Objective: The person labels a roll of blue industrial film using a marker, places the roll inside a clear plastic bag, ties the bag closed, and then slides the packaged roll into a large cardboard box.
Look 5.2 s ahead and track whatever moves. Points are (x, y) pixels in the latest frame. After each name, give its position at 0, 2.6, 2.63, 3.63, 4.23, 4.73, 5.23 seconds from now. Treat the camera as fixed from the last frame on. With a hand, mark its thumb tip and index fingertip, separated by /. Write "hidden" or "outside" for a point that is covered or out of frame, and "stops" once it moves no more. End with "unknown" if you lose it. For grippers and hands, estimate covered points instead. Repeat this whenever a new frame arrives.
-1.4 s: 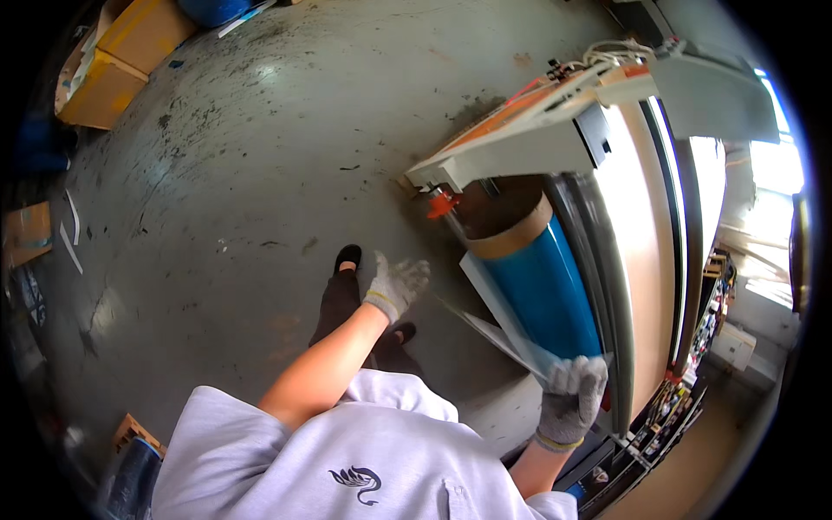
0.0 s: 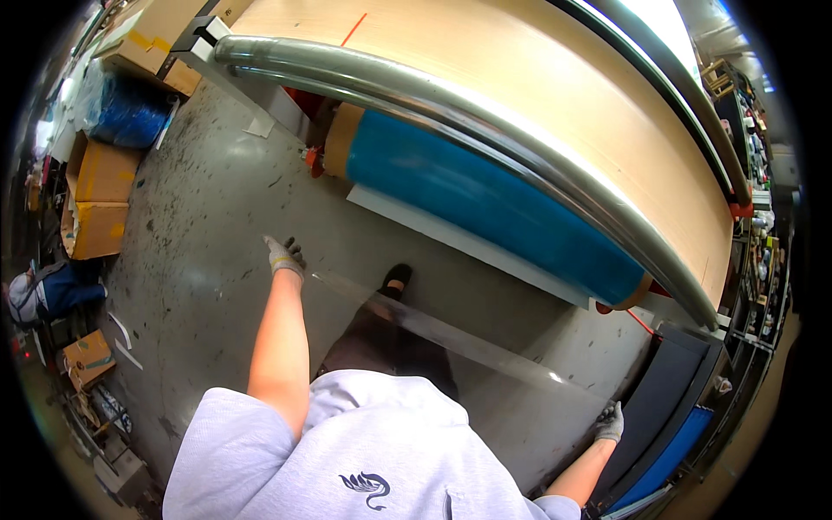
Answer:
blue film roll on cardboard core: (487, 201) (487, 201) (487, 201) (487, 201) (487, 201) (475, 217) (480, 227)
strip of clear tape: (455, 338) hidden hidden (482, 256) (463, 241) hidden hidden
left hand: (262, 234)/(290, 240) (300, 235)/(299, 228) (302, 233)/(300, 226) (319, 189)/(312, 185) (308, 175)/(313, 174) (317, 129)/(311, 122) (324, 117)/(316, 114)
right hand: (621, 400)/(615, 407) (567, 312)/(567, 316) (567, 310)/(567, 315) (603, 311)/(598, 306) (506, 273)/(509, 267) (539, 261)/(542, 261) (568, 234)/(577, 229)

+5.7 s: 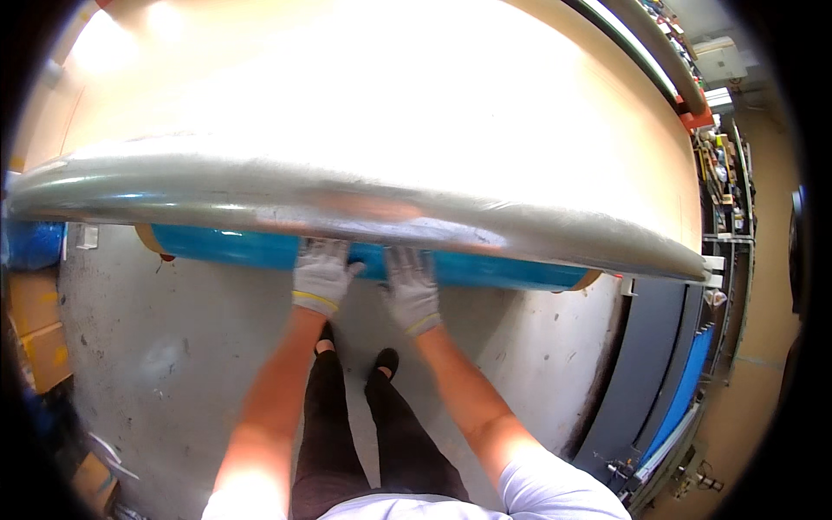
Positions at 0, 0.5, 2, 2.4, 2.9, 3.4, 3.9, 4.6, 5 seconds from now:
blue film roll on cardboard core: (370, 260) (342, 263) hidden hidden hidden hidden hidden hidden hidden
left hand: (354, 261)/(334, 232) (188, 245)/(177, 241) (151, 449)/(160, 455) (47, 313)/(52, 323) (52, 127)/(55, 132) (80, 92)/(81, 97) outside outside outside
right hand: (392, 285)/(403, 251) (557, 257)/(570, 258) (179, 263)/(195, 256) (142, 267)/(151, 270) (95, 175)/(101, 184) outside outside unknown

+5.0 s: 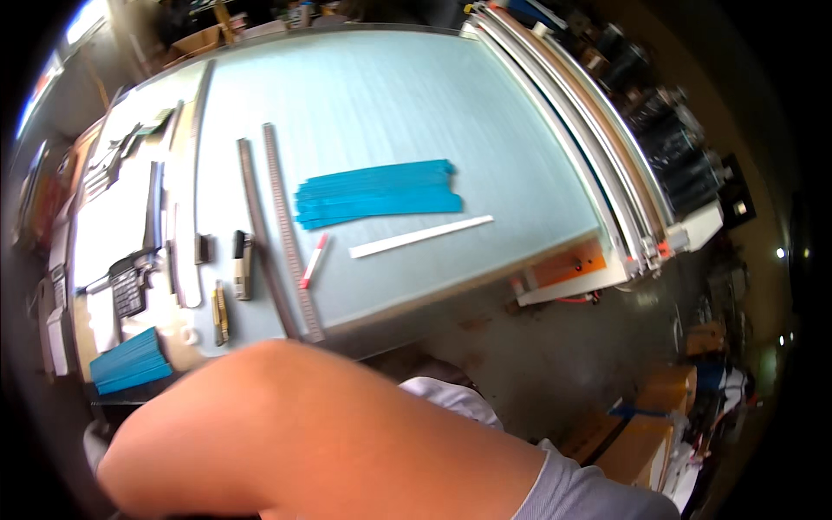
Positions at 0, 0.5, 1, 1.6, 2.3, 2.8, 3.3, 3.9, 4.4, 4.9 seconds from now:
blue film roll on cardboard core: (690, 211) (690, 211) (690, 211) (690, 211) (690, 211) (690, 211) (690, 211) (690, 211) (636, 156) (516, 179)
black marker pen: (172, 269) (172, 269) (431, 291) (637, 381) (688, 363) (703, 300) (703, 235) (663, 187) (629, 181) (622, 187)
left hand: (221, 433)/(226, 431) (179, 286)/(168, 287) (402, 318)/(399, 316) (616, 372)/(619, 366) (676, 362)/(671, 361) (694, 303)/(690, 306) (684, 235)/(681, 234) (607, 228)/(603, 232) (600, 231)/(595, 235) (600, 231)/(595, 236)
right hand: (161, 473)/(159, 463) (389, 336)/(398, 330) (496, 335)/(507, 306) (626, 380)/(623, 376) (681, 362)/(681, 360) (698, 302)/(697, 299) (699, 236)/(698, 236) (659, 190)/(657, 190) (625, 189)/(623, 189) (616, 194)/(615, 192)

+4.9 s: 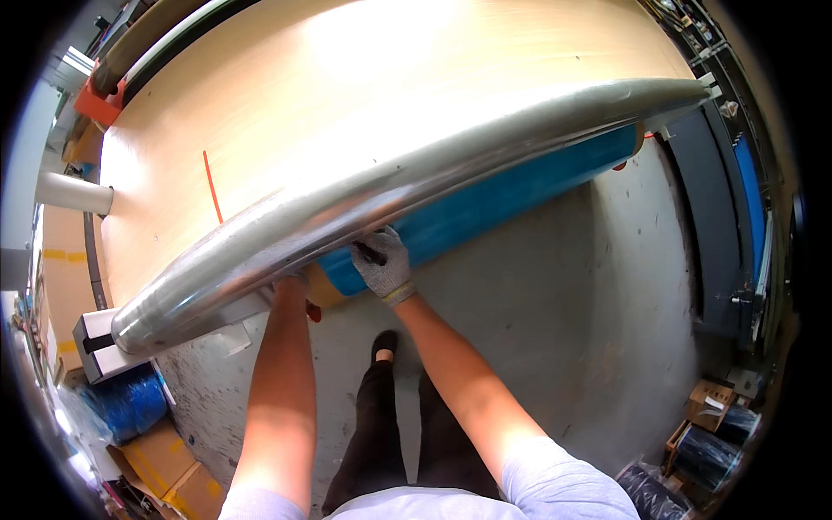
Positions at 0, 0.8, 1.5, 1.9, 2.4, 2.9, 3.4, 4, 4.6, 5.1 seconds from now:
black marker pen: (368, 252) (485, 285) (634, 143) (629, 139) (641, 169) (648, 198) (556, 297) (256, 213) (152, 183) (140, 206)
left hand: (289, 233)/(292, 234) (276, 241)/(274, 244) (525, 164)/(510, 140) (519, 160)/(502, 150) (513, 164)/(496, 148) (613, 242)/(603, 226) (526, 348)/(494, 347) (397, 365)/(377, 354) (152, 204)/(144, 214) (313, 313)/(309, 309)
right hand: (356, 244)/(356, 234) (472, 277)/(473, 279) (630, 133)/(626, 132) (626, 130)/(623, 129) (632, 157)/(629, 158) (657, 200)/(654, 191) (558, 311)/(538, 306) (527, 285)/(486, 249) (566, 269)/(553, 264) (558, 251)/(560, 247)

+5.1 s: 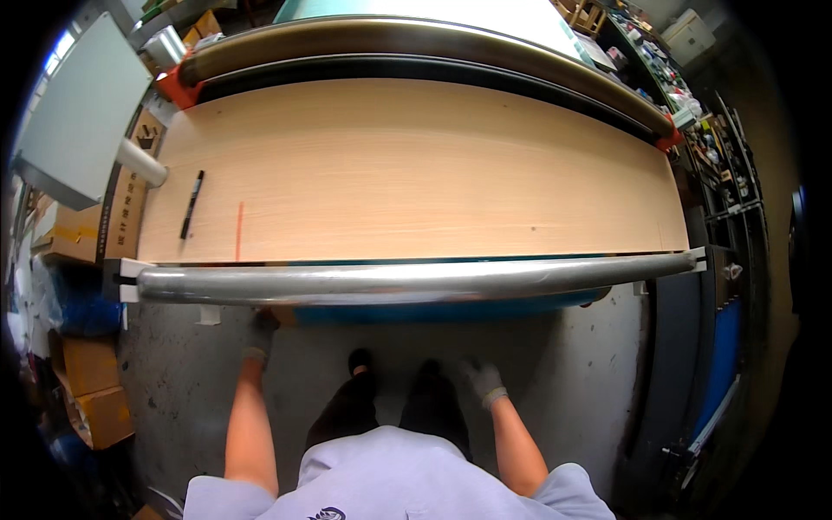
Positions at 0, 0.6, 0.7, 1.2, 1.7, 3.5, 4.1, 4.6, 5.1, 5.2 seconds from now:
blue film roll on cardboard core: (435, 311) (441, 300) (432, 296) (432, 315) (456, 355) outside outside outside outside outside
left hand: (271, 322)/(271, 317) (260, 304)/(256, 310) (263, 324)/(257, 331) (387, 398)/(375, 398) (505, 436)/(488, 436) outside outside unknown
right hand: (466, 364)/(474, 361) (609, 284)/(612, 291) (616, 276)/(617, 283) (624, 293)/(618, 294) (604, 340)/(599, 334) outside outside unknown

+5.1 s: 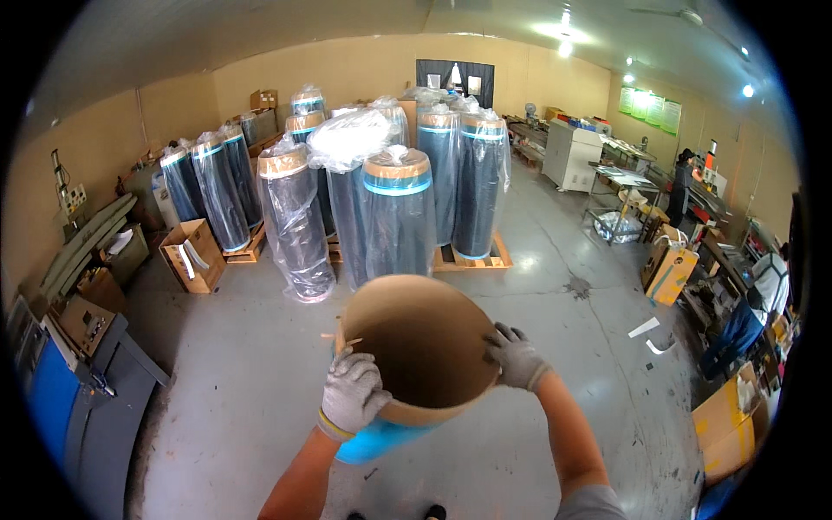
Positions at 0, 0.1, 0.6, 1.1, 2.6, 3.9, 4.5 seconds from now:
blue film roll on cardboard core: (406, 370) (402, 365) (433, 343) (459, 302) (475, 282) (498, 272) (498, 272)
large clear plastic bag: (348, 138) (348, 138) (348, 138) (348, 138) (327, 144) (326, 126) (550, 181)
left hand: (386, 396)/(380, 386) (365, 362)/(360, 355) (315, 377)/(313, 371) (314, 341)/(317, 340) (299, 187)/(307, 185) (321, 182)/(319, 170) (490, 173)/(497, 165)
right hand: (487, 384)/(484, 351) (475, 400)/(478, 369) (461, 387)/(476, 364) (429, 279)/(447, 259) (460, 187)/(468, 176) (342, 122)/(341, 111) (573, 215)/(582, 217)

